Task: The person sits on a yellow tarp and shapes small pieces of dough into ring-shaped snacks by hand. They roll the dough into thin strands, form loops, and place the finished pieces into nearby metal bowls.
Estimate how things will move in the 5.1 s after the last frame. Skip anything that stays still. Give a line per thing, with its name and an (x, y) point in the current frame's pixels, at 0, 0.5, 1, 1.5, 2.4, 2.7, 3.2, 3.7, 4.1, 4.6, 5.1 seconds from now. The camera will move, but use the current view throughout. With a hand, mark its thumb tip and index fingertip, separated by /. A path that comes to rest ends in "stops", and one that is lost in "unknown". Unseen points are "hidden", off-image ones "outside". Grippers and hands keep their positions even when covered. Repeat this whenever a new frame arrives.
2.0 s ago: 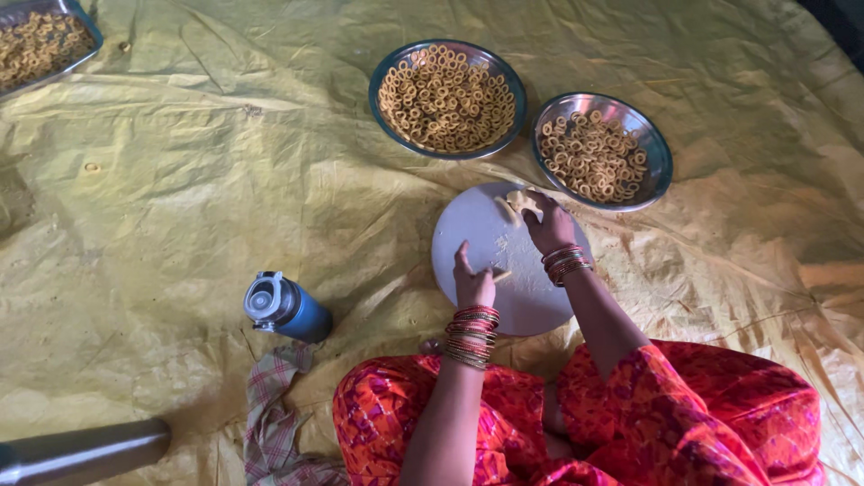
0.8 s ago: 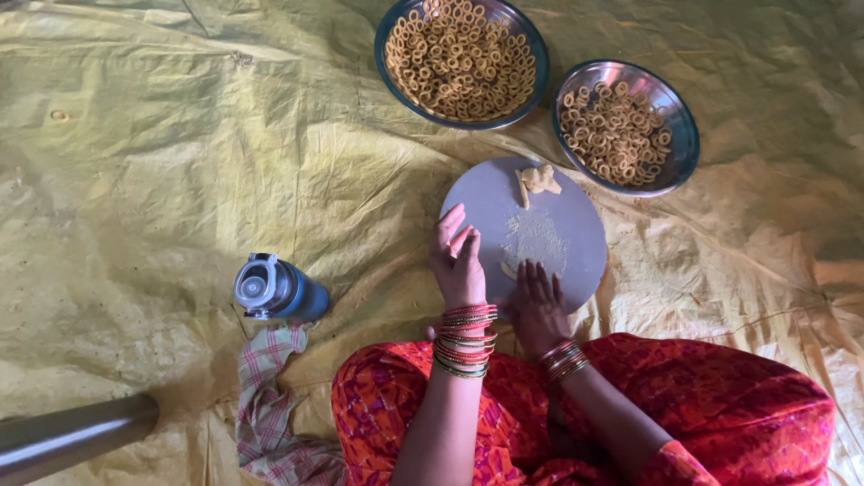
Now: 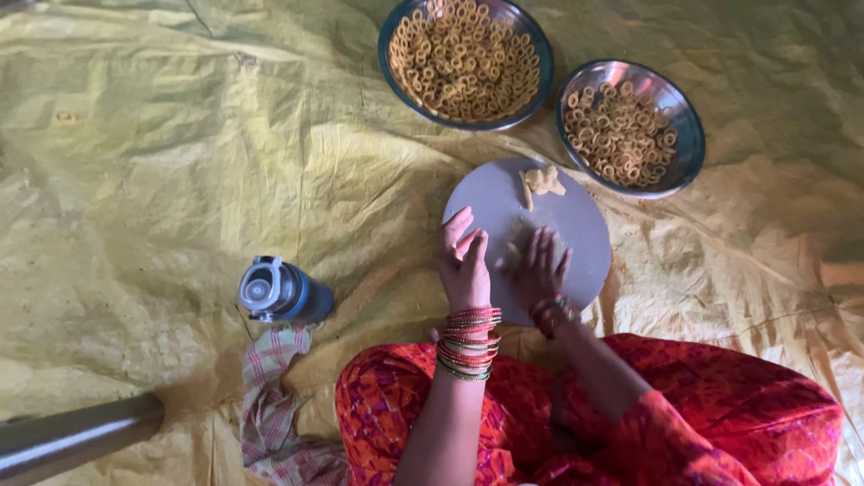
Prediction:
thin dough strand: (521, 252) (516, 254) (511, 256) (506, 257) (532, 235) (519, 259) (535, 242) (543, 237) (526, 262) (521, 280) (510, 245)
right hand: (502, 261)/(540, 231) (496, 280)/(512, 239) (475, 311)/(503, 268) (487, 308)/(507, 263) (516, 239)/(557, 212) (502, 295)/(532, 260) (519, 262)/(562, 229) (535, 246)/(579, 221) (514, 301)/(545, 261) (500, 331)/(533, 287) (497, 253)/(528, 221)

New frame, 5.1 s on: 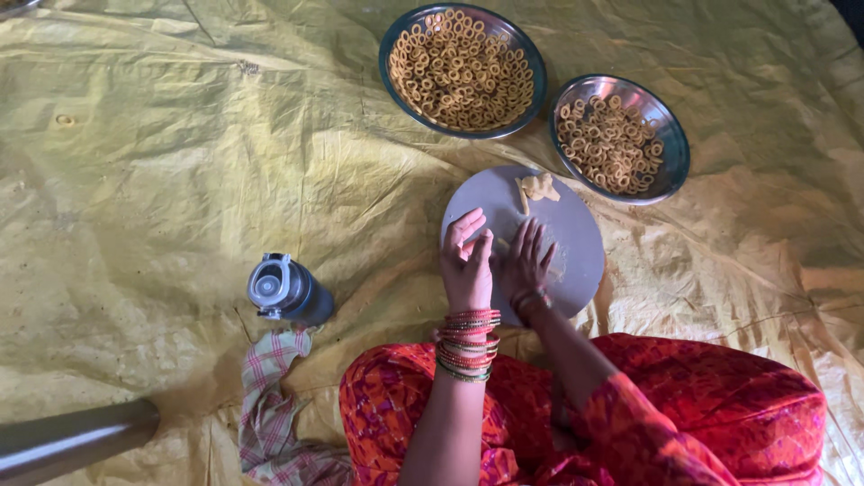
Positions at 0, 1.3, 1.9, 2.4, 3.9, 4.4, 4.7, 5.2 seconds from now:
thin dough strand: (508, 246) (529, 270) (524, 274) (523, 269) (532, 276) (529, 286) (533, 254) (527, 250)
right hand: (495, 253)/(525, 222) (480, 269)/(491, 235) (469, 290)/(479, 252) (468, 280)/(476, 246) (477, 282)/(492, 244) (474, 294)/(486, 256) (476, 243)/(494, 208) (472, 241)/(488, 209)

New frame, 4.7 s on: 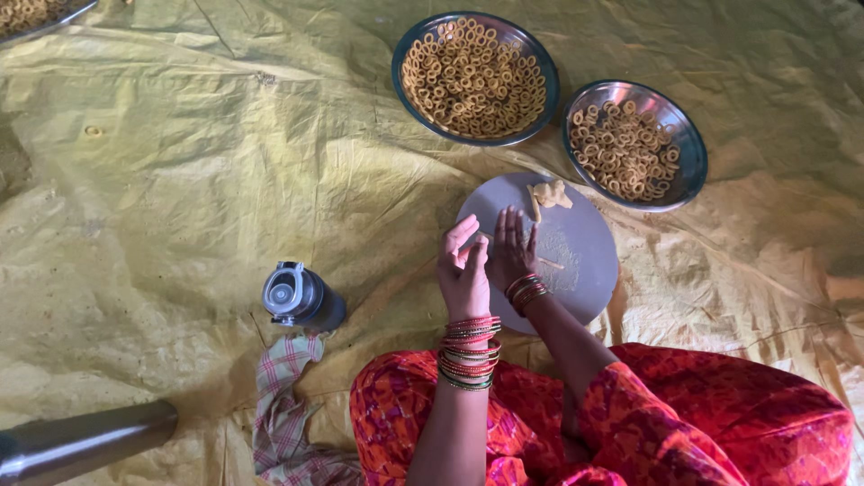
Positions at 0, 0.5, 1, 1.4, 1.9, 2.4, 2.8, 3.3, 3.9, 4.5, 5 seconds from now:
thin dough strand: (543, 261) (537, 256) (521, 277) (518, 275) (533, 255) (534, 252) (533, 264) (533, 270) (527, 281) (519, 288) (510, 267)
right hand: (485, 250)/(502, 215) (482, 247)/(497, 215) (459, 286)/(463, 251) (456, 283)/(463, 251) (477, 250)/(491, 215) (476, 250)/(498, 213) (481, 267)/(491, 232) (478, 280)/(488, 243) (477, 311)/(495, 268) (484, 332)/(503, 284) (493, 297)/(524, 259)

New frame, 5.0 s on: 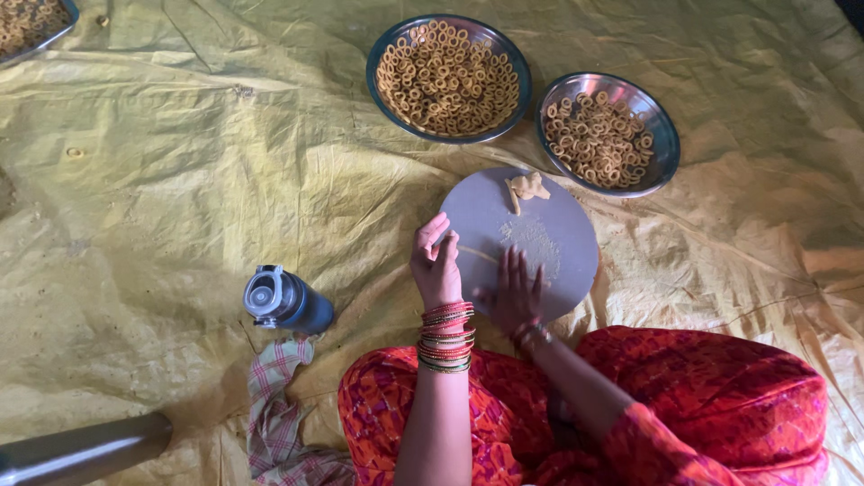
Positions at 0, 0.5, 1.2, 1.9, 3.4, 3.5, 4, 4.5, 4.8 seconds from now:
thin dough strand: (494, 261) (507, 247) (505, 259) (510, 276) (513, 267) (515, 262) (519, 274) (514, 258) (517, 269)
left hand: (452, 233)/(442, 215) (457, 236)/(445, 219) (455, 234)/(444, 217) (459, 235)/(450, 219) (470, 238)/(462, 223) stops
right hand: (479, 290)/(507, 252) (497, 260)/(531, 227) (495, 289)/(531, 249) (508, 326)/(531, 278) (533, 293)/(551, 246) (531, 273)/(555, 229) (550, 330)/(559, 279) (538, 284)/(561, 239) (541, 301)/(561, 257)

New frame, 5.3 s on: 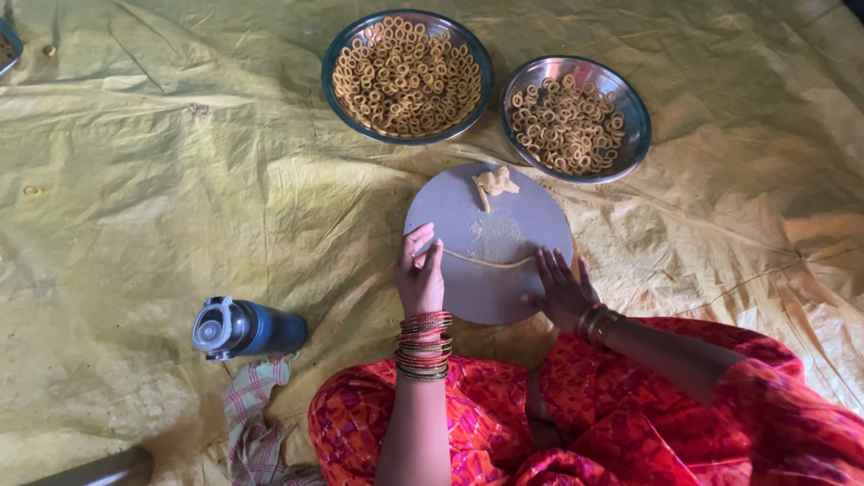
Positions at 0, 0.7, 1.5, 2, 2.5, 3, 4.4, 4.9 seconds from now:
thin dough strand: (495, 266) (497, 251) (498, 244) (495, 243) (498, 247) (498, 255) (514, 237) (512, 241)
left hand: (437, 242)/(428, 228) (441, 243)/(433, 229) (441, 242)/(435, 228) (447, 243)/(438, 230) (446, 245)/(439, 231) (444, 246)/(436, 233) (469, 253)/(468, 230) (470, 249)/(471, 238)
right hand: (524, 298)/(540, 252) (524, 269)/(545, 227) (515, 256)/(537, 207) (516, 261)/(538, 219) (522, 274)/(543, 230) (525, 285)/(543, 240) (572, 234)/(565, 231) (568, 235)/(563, 236)

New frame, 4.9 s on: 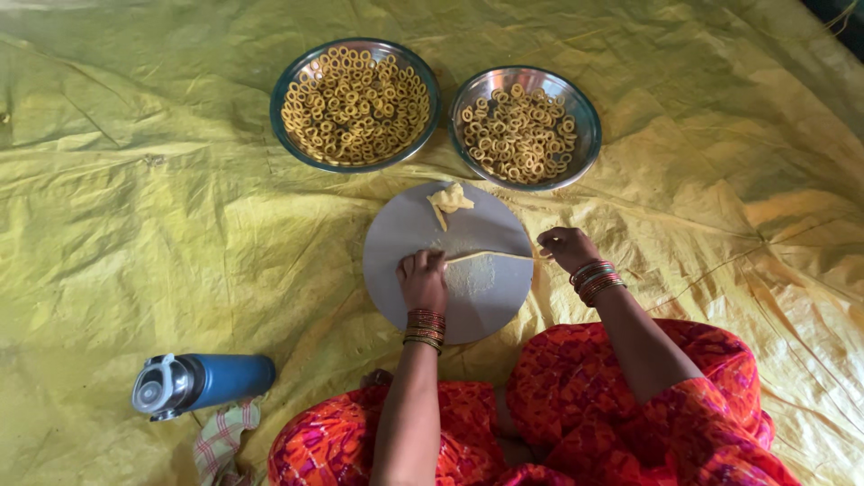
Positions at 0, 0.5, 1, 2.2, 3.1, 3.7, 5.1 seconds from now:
thin dough strand: (487, 252) (490, 254) (473, 287) (470, 283) (465, 286) (455, 274) (457, 266)
left hand: (445, 267)/(444, 256) (443, 265)/(444, 263) (424, 295)/(423, 288) (416, 307)/(410, 295) (421, 281)/(423, 274) (437, 265)/(440, 259) (436, 272)/(439, 264)
right hand: (544, 239)/(541, 240) (545, 247)/(539, 232) (521, 262)/(519, 240) (519, 251)/(519, 256) (502, 260)/(499, 248) (472, 280)/(463, 269) (477, 273)/(470, 265)

